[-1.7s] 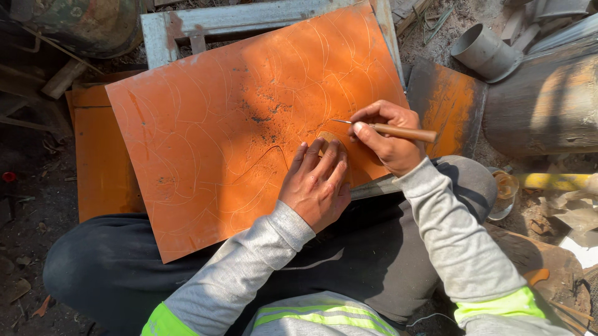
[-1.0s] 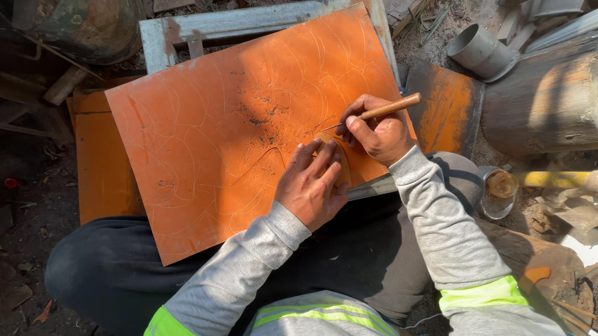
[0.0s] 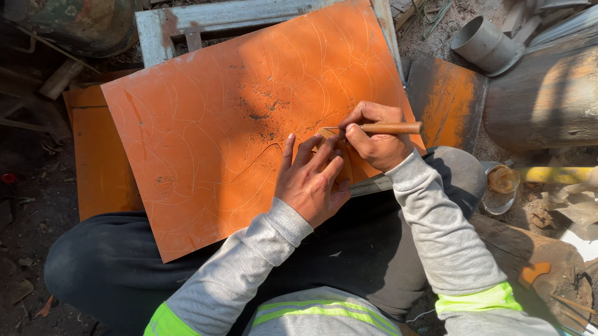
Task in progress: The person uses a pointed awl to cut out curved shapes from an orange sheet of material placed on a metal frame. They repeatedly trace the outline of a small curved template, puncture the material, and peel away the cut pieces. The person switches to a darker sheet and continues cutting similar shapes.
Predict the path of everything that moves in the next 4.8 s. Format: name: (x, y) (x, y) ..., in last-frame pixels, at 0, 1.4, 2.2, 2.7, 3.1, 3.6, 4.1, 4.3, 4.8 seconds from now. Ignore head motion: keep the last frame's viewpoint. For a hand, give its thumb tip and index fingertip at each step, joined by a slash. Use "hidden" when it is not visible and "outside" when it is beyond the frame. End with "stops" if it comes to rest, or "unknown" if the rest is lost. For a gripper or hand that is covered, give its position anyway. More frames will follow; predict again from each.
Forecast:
wooden-handled awl: (376, 128) (389, 218) (327, 89) (323, 91) (372, 66) (381, 132) (344, 125) (336, 128) (421, 134)
small curved orange template: (338, 154) (339, 144) (319, 144) (318, 145) (327, 143) (337, 153) (328, 148) (327, 151) (337, 153)
left hand: (342, 185)/(338, 162) (345, 170)/(342, 156) (356, 177)/(345, 151) (354, 177)/(344, 156) (351, 176)/(341, 155) (347, 178)/(320, 127) (350, 185)/(316, 132) (348, 188)/(316, 132) (345, 180)/(326, 129)
right hand: (352, 123)/(346, 127) (367, 200)/(367, 198) (313, 119)/(315, 118) (311, 122)/(313, 121) (350, 86)/(349, 87) (355, 150)/(354, 152) (334, 155)/(344, 158) (331, 149)/(333, 147) (387, 131)/(386, 126)

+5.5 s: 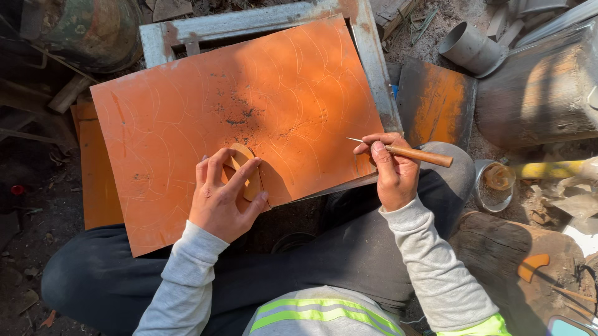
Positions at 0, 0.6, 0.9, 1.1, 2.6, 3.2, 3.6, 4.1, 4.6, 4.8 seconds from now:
wooden-handled awl: (403, 151) (411, 151) (378, 170) (364, 179) (364, 190) (367, 155) (436, 118) (428, 133) (386, 127) (317, 87)
small curved orange template: (248, 171) (270, 184) (339, 161) (337, 152) (335, 154) (344, 142) (402, 106) (388, 123) (343, 124) (282, 89)
large orange sheet with scribed curves: (239, 133) (239, 133) (239, 133) (239, 133) (239, 133) (246, 141) (262, 138) (269, 172) (257, 190) (257, 190)
left hand: (266, 198)/(257, 162) (286, 181)/(286, 175) (337, 145)/(335, 135) (319, 137)/(323, 124) (295, 144)/(302, 118) (155, 119)/(123, 104) (182, 177)/(151, 175) (225, 268)/(207, 264) (176, 218)/(167, 208) (211, 112)/(214, 90)
right hand: (375, 145)/(367, 142) (386, 144)/(377, 140) (359, 155)/(359, 150) (347, 177)/(350, 155) (344, 188)/(346, 172) (349, 149)/(357, 137) (410, 106)/(415, 93) (401, 119)/(404, 111) (357, 120)/(358, 115) (293, 82)/(295, 79)

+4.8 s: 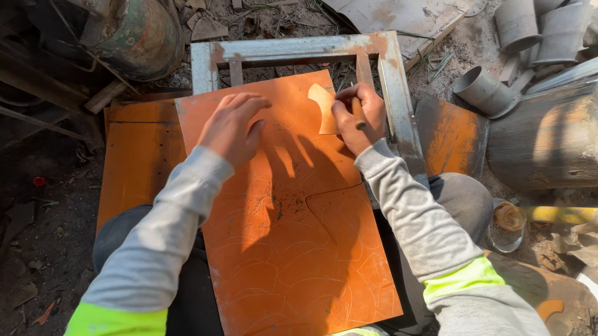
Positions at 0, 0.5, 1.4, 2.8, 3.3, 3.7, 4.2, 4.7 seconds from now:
wooden-handled awl: (358, 110) (341, 122) (338, 124) (345, 121) (340, 124) stops
small curved orange template: (325, 108) (313, 107) stops
left hand: (262, 122)/(268, 102) (271, 112)/(295, 89) (273, 110)/(292, 91) (277, 105)/(294, 87) (277, 105)/(295, 88) (278, 105)/(295, 88) (272, 107)/(295, 85) (269, 102)/(292, 81)
right hand: (337, 103)/(339, 100) (323, 128)/(326, 111) (320, 129)/(324, 112) (333, 119)/(325, 108) (323, 127)/(323, 111) stops

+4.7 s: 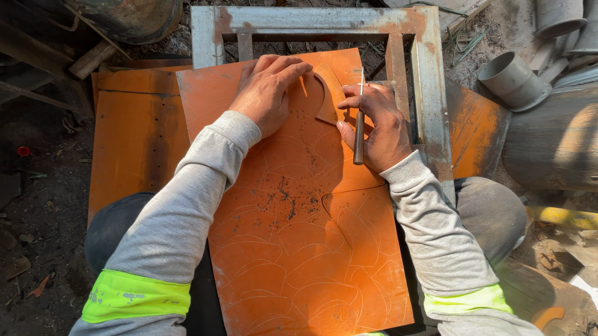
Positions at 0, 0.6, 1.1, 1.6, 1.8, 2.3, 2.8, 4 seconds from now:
wooden-handled awl: (360, 121) (358, 124) (381, 113) (374, 130) (372, 138) (362, 142) stops
small curved orange template: (331, 94) (330, 97) (329, 104) (329, 104) (329, 104) (329, 113) stops
large orange sheet with scribed curves: (295, 196) (295, 196) (294, 197) (292, 212) (293, 221) stops
left hand: (280, 89)/(308, 66) (286, 98)/(318, 79) (235, 70)/(245, 41) (221, 94)/(228, 78) (223, 95)/(228, 88) (287, 121)/(321, 99) (286, 123)/(320, 100) (287, 112)/(316, 75)
right hand: (340, 123)/(343, 104) (340, 124)/(342, 106) (368, 103)/(365, 95) (372, 126)/(362, 113) (371, 133)/(361, 120) (342, 147)/(342, 126) (348, 143)/(342, 128) (342, 145)/(342, 127)

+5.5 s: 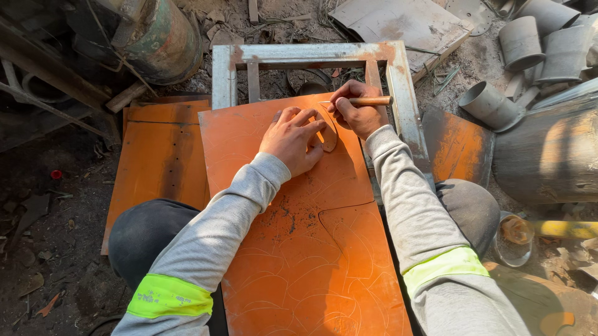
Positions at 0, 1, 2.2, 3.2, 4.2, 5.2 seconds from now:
wooden-handled awl: (360, 101) (370, 152) (356, 169) (387, 137) (326, 96) (345, 64)
small curved orange template: (327, 128) (328, 131) (326, 133) (327, 132) (311, 125) (326, 134)
left hand: (316, 146)/(322, 126) (322, 151)/(321, 127) (320, 140)/(323, 131) (321, 147)/(322, 114) (323, 153)/(305, 99) (326, 149)/(317, 119)
right hand: (338, 99)/(335, 101) (352, 140)/(346, 145) (336, 157)/(331, 158) (360, 134)/(356, 132) (316, 121)/(321, 121) (328, 79)/(330, 83)

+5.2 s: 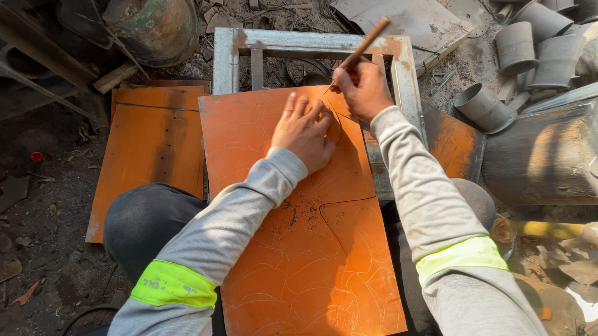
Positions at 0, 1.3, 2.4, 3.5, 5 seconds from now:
wooden-handled awl: (357, 54) (325, 50) (403, 93) (373, 135) (366, 133)
small curved orange template: (333, 126) (326, 106) (292, 115) (344, 99) (344, 97)
left hand: (332, 141)/(325, 109) (341, 136)/(333, 115) (281, 133)/(277, 125) (320, 89)/(327, 78) (314, 77)/(322, 73)
right hand: (338, 69)/(340, 73) (316, 75)/(320, 75) (379, 99)/(374, 107) (357, 124)/(360, 109) (354, 123)/(358, 113)

